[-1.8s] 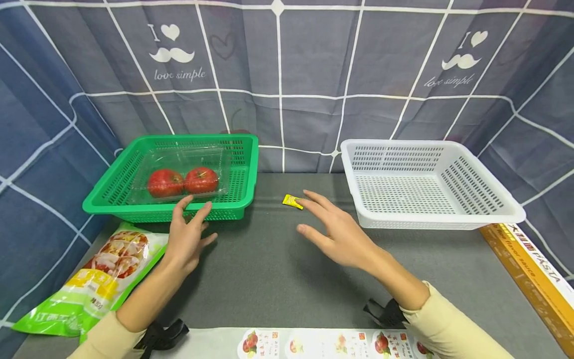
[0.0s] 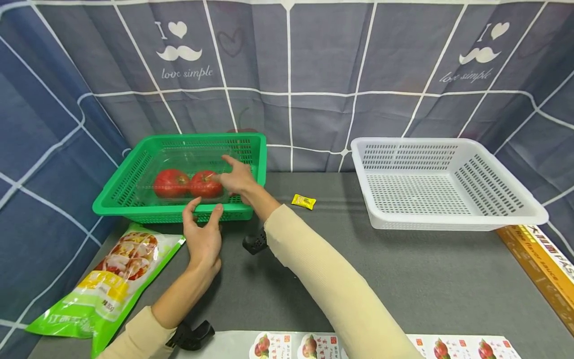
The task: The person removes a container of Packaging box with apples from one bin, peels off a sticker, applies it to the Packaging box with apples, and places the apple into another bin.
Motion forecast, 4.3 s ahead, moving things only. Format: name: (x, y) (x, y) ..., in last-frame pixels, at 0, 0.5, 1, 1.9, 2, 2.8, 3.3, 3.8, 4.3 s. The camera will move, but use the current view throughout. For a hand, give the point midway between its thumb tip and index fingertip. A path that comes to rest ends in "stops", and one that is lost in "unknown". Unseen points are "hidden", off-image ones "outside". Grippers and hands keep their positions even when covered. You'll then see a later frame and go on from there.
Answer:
clear plastic box with two red apples: (188, 175) (191, 177) (192, 177) (207, 165) (212, 162) (274, 176) (309, 210) (321, 244) (315, 246)
right hand: (212, 164) (212, 165) (214, 165) (236, 150) (240, 147) (322, 165) (362, 202) (366, 234) (359, 237)

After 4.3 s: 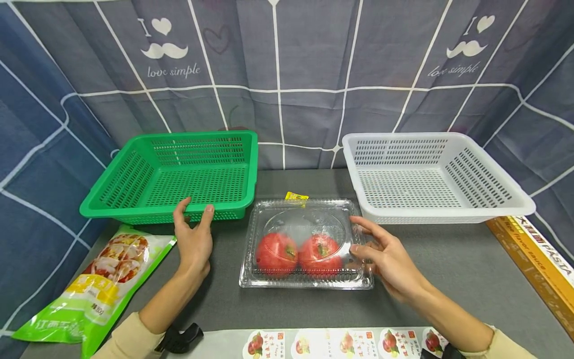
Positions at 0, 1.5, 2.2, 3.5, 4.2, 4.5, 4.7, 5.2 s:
long white sticker backing strip: (330, 343) (330, 343) (330, 343) (330, 343) (358, 335) stops
left hand: (194, 201) (190, 218) (229, 291) (233, 344) (231, 349) (233, 343) stops
right hand: (350, 234) (353, 235) (340, 282) (257, 336) (253, 344) (251, 344) (252, 344) (254, 347)

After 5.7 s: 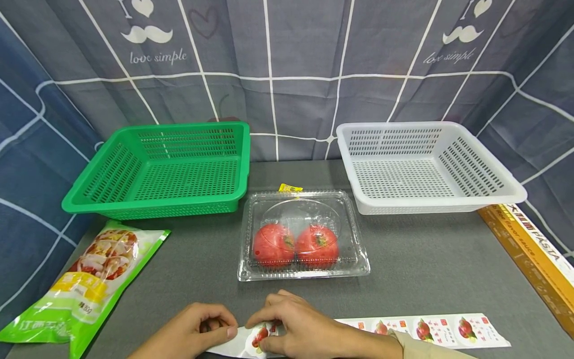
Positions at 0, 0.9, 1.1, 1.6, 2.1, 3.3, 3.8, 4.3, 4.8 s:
white fruit label sticker: (263, 337) (268, 334) (269, 334) (269, 333) (275, 333) (302, 241) (300, 230) stops
long white sticker backing strip: (352, 325) (351, 325) (351, 325) (353, 325) (361, 324) (329, 336) stops
left hand: (229, 335) (228, 342) (227, 341) (227, 335) (226, 333) (228, 307) (240, 242) (251, 239) (251, 239)
right hand: (248, 343) (256, 351) (257, 349) (259, 346) (264, 346) (307, 232) (304, 220) stops

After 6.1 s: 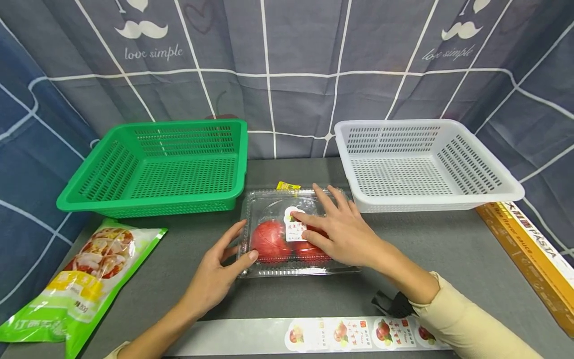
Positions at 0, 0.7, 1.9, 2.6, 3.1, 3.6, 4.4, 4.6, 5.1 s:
right hand: (295, 224) (290, 220) (289, 223) (293, 222) (310, 212) (350, 209) (440, 190) (444, 189) (441, 193)

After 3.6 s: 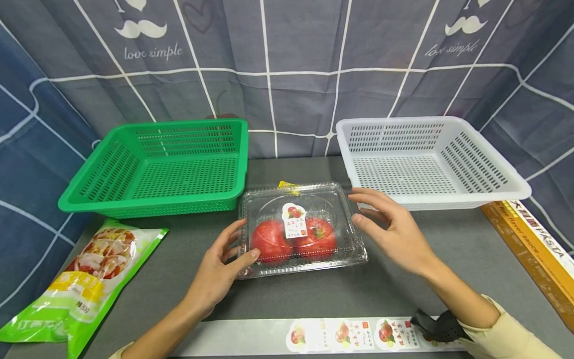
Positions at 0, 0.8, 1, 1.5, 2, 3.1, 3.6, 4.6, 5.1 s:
clear plastic box with two red apples: (300, 229) (302, 229) (301, 229) (302, 229) (301, 229) (342, 182) (391, 147) (419, 159) (417, 162)
white fruit label sticker: (294, 220) (295, 222) (295, 221) (295, 222) (294, 221) (332, 173) (382, 137) (416, 145) (414, 151)
left hand: (250, 236) (247, 234) (247, 235) (246, 236) (241, 237) (273, 191) (329, 151) (385, 151) (388, 159)
right hand: (352, 208) (444, 189) (448, 188) (444, 192) stops

